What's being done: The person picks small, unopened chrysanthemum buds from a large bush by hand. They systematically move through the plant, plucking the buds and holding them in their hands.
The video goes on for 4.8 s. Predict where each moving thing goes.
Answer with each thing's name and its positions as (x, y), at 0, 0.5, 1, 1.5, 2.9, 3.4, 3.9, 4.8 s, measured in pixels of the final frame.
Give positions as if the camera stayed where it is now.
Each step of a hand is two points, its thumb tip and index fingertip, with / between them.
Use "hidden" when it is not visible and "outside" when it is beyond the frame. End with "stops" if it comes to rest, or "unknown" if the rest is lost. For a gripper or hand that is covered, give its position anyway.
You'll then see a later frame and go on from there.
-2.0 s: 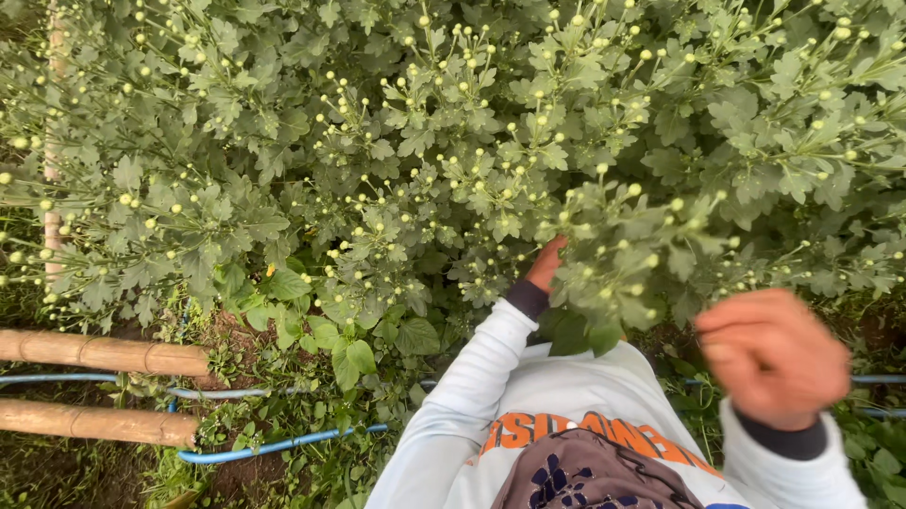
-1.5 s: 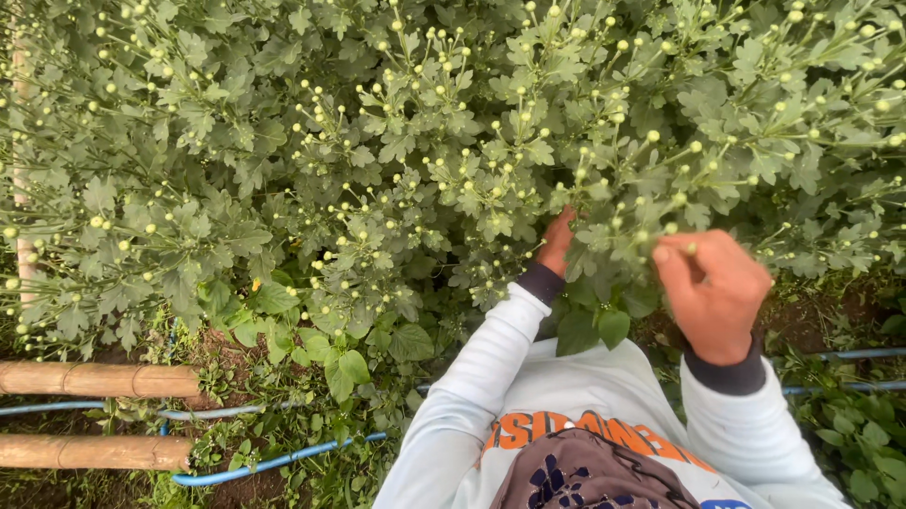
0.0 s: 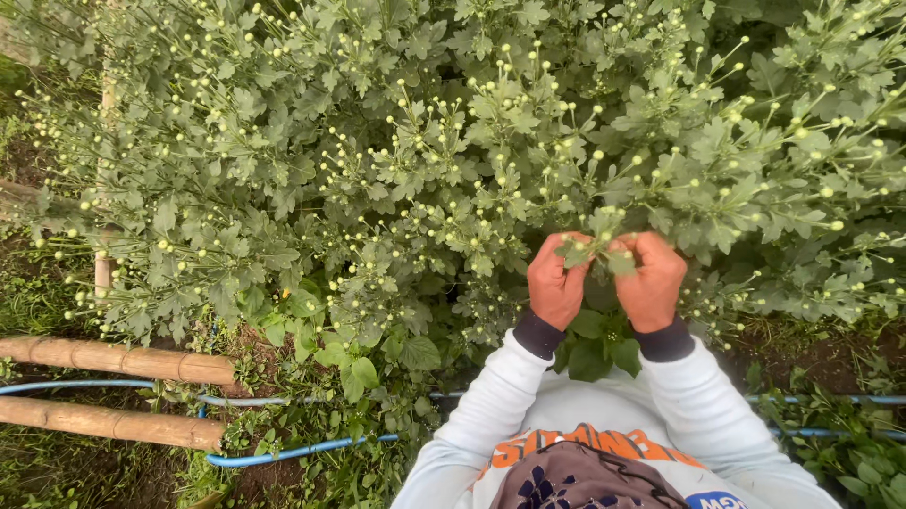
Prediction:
budding chrysanthemum stem: (637, 212) (601, 211) (586, 215) (558, 216) (548, 215) (595, 228) (614, 225) (721, 200)
left hand: (587, 248)/(589, 242) (556, 242)/(560, 241) (557, 246)/(561, 239) (515, 246)/(519, 231) (521, 262)/(523, 250) (562, 280)/(585, 261) (606, 263)/(602, 252) (660, 206)/(666, 189)
right hand: (615, 240)/(617, 249) (666, 230)/(665, 242) (591, 263)/(588, 264) (576, 285)/(566, 279) (630, 296)/(634, 299) (619, 259)/(608, 266) (674, 327)/(679, 311) (665, 238)/(670, 222)

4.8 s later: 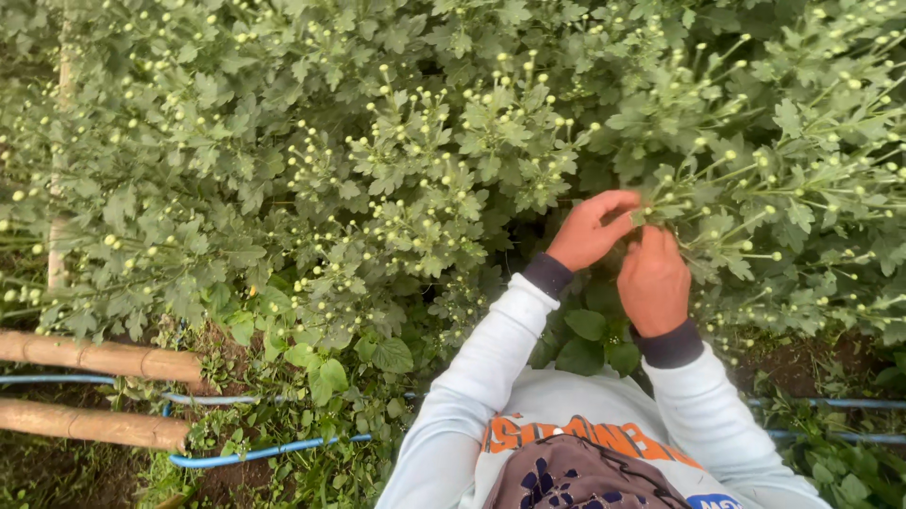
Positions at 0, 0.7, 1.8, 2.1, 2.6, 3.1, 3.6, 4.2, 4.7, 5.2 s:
budding chrysanthemum stem: (694, 212) (692, 222) (674, 213) (674, 214) (670, 214) (672, 213) (669, 216) (674, 230) (672, 232) (624, 247)
left hand: (634, 217)/(640, 199) (618, 228)/(623, 215) (589, 234)/(588, 228) (596, 242)/(599, 237) (592, 251)/(597, 243) (583, 241)/(579, 237) (589, 251)/(592, 250) (591, 260)/(594, 257) (587, 265)/(595, 262) (553, 243)/(554, 228)
right hand: (638, 248)/(643, 233) (633, 242)/(632, 255) (628, 248)/(628, 217) (612, 237)/(611, 240) (602, 243)/(599, 227) (612, 257)/(608, 245) (628, 257)/(619, 267) (597, 256)/(609, 273) (593, 257)/(592, 266) (513, 403)/(506, 392)

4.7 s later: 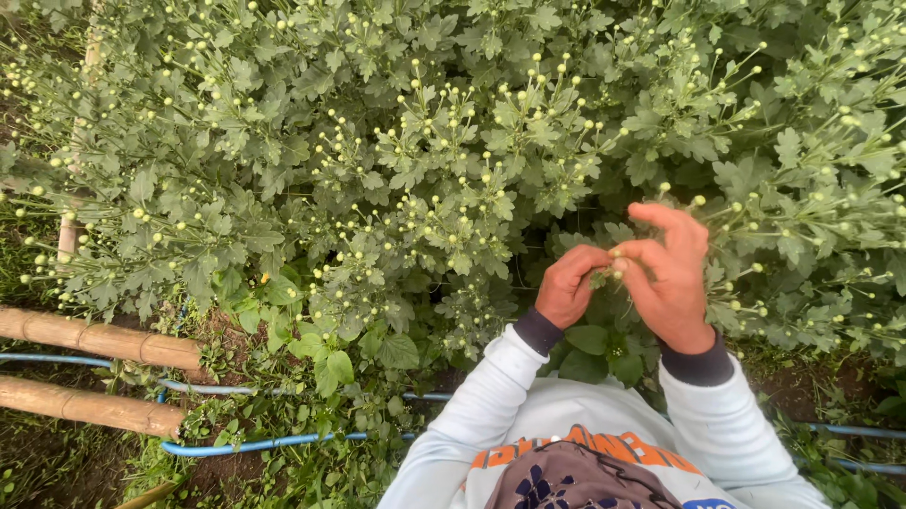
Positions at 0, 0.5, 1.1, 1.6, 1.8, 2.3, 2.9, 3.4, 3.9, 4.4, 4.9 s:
budding chrysanthemum stem: (701, 233) (648, 246) (727, 187) (752, 136) (664, 161) stops
budding chrysanthemum stem: (541, 123) (541, 123) (573, 115) (616, 83) (562, 85) (505, 112) (490, 119) (501, 114) (498, 114) (503, 90) (498, 92)
left hand: (607, 266)/(615, 263) (574, 242)/(576, 227) (479, 220)/(449, 198) (527, 205)/(506, 175) (538, 198)/(527, 172) (524, 181)/(511, 172) (505, 187)/(502, 180) (516, 190)/(515, 186) (510, 186)/(513, 176) (528, 183)/(531, 176) (524, 176)/(526, 172)
right hand: (619, 254)/(617, 263) (529, 395)/(523, 384) (581, 238)/(605, 200) (592, 190)/(622, 150) (580, 178)/(599, 141) (536, 205)/(541, 192) (520, 190)/(523, 182) (528, 180)/(527, 163) (566, 170)/(564, 173) (543, 166)/(539, 151) (536, 165)/(535, 158)

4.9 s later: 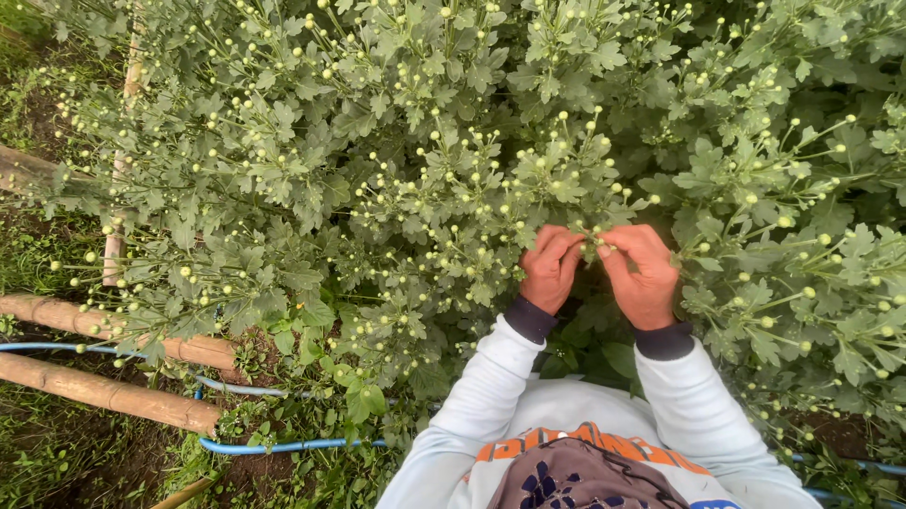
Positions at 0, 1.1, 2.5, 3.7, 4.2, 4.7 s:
budding chrysanthemum stem: (569, 177) (577, 192) (586, 183) (646, 155) (615, 165) (589, 174)
left hand: (582, 241)/(585, 237) (592, 255)/(592, 257) (598, 254)/(588, 257) (602, 188)/(612, 179) (575, 193)/(580, 196) (548, 200)/(547, 204)
right hand: (600, 240)/(600, 235) (614, 247)/(622, 261) (610, 289)/(617, 288) (623, 204)/(627, 190) (597, 216)/(599, 209) (575, 210)/(567, 214)

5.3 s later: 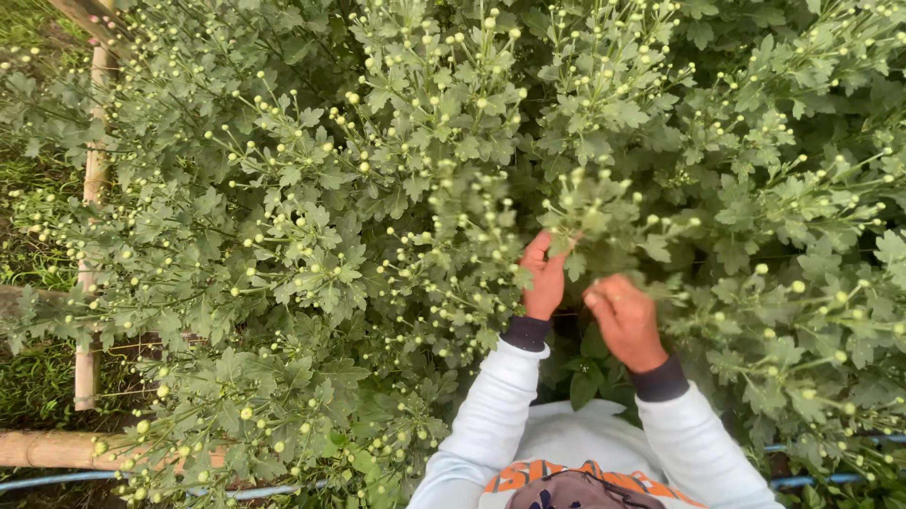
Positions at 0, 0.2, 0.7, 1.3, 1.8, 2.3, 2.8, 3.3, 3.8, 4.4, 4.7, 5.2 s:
budding chrysanthemum stem: (597, 215) (619, 220) (665, 231) (665, 227) (682, 240) (685, 248) (674, 254) (645, 248) (616, 244) (596, 236) (596, 237) (609, 251)
left hand: (572, 235)/(580, 236) (585, 238)/(589, 234) (627, 259)/(627, 268) (629, 262)/(628, 264) (656, 277)/(655, 270) (665, 282)/(664, 279) (644, 279)/(640, 291) (611, 274)/(618, 271) (582, 275)/(582, 276) (558, 250)/(563, 251) (568, 253)/(573, 255) (574, 264)/(571, 267)
right hand: (589, 294)/(586, 296) (616, 287)/(613, 268) (663, 263)/(664, 261) (668, 275)/(674, 259) (675, 276)/(673, 280) (751, 277)/(734, 274) (776, 303)/(769, 314) (666, 269)/(651, 263) (677, 284)/(674, 286) (691, 267)/(692, 256) (672, 260)/(669, 250) (703, 266)/(709, 286)

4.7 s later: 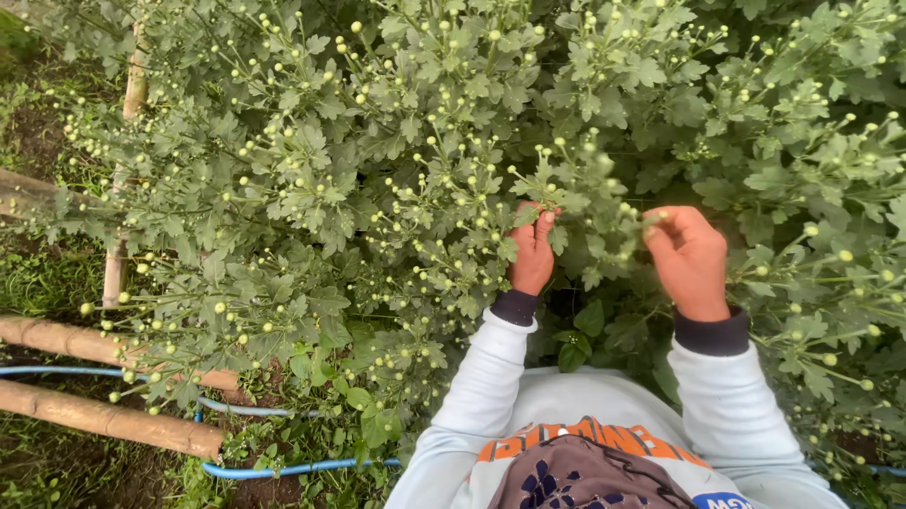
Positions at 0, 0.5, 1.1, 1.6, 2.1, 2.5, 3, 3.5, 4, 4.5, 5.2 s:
budding chrysanthemum stem: (580, 198) (591, 213) (617, 221) (609, 252) (605, 257) (616, 263) (622, 262) (633, 218) (691, 227) (755, 154) (753, 125)
left hand: (550, 211)/(556, 214) (552, 222)/(551, 225) (577, 242)/(592, 237) (585, 266)/(588, 242) (581, 268)/(593, 240) (588, 276)/(602, 251) (594, 277)/(600, 248) (586, 246)/(575, 206) (515, 229)/(506, 204) stops
right hand: (652, 229)/(649, 217) (672, 233)/(675, 254) (701, 239)/(692, 246) (644, 216)/(639, 205) (634, 215)/(632, 206) (635, 233)/(633, 221) (694, 227)/(694, 252) (764, 257)/(745, 268) (545, 263)/(540, 245) (591, 162)/(594, 147) (584, 118)/(593, 88)

